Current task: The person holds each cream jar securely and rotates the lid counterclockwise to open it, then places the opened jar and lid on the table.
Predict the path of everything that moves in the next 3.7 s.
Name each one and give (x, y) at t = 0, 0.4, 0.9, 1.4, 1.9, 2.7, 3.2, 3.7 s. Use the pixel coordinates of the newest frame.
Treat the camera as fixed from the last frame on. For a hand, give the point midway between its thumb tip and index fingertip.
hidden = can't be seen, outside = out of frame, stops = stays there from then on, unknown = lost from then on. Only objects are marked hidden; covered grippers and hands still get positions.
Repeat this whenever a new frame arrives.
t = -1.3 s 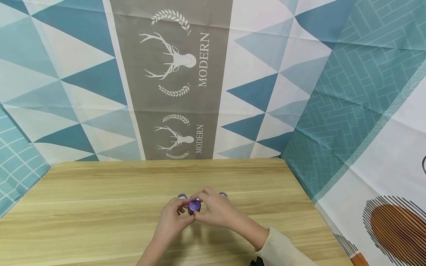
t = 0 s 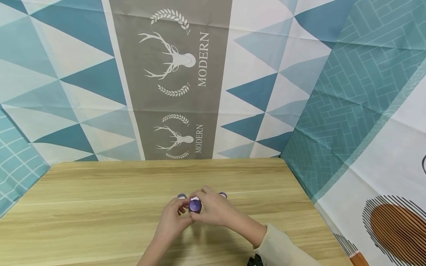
small purple cream jar: (192, 210) (192, 209) (191, 208) (187, 209) (182, 214) (179, 217) stops
round purple jar lid: (195, 205) (195, 206) (197, 203) (198, 206) (196, 214) (194, 217) stops
left hand: (190, 213) (190, 212) (189, 212) (184, 214) (178, 218) (174, 223) stops
right hand: (185, 209) (186, 209) (190, 208) (192, 208) (191, 217) (188, 222) stops

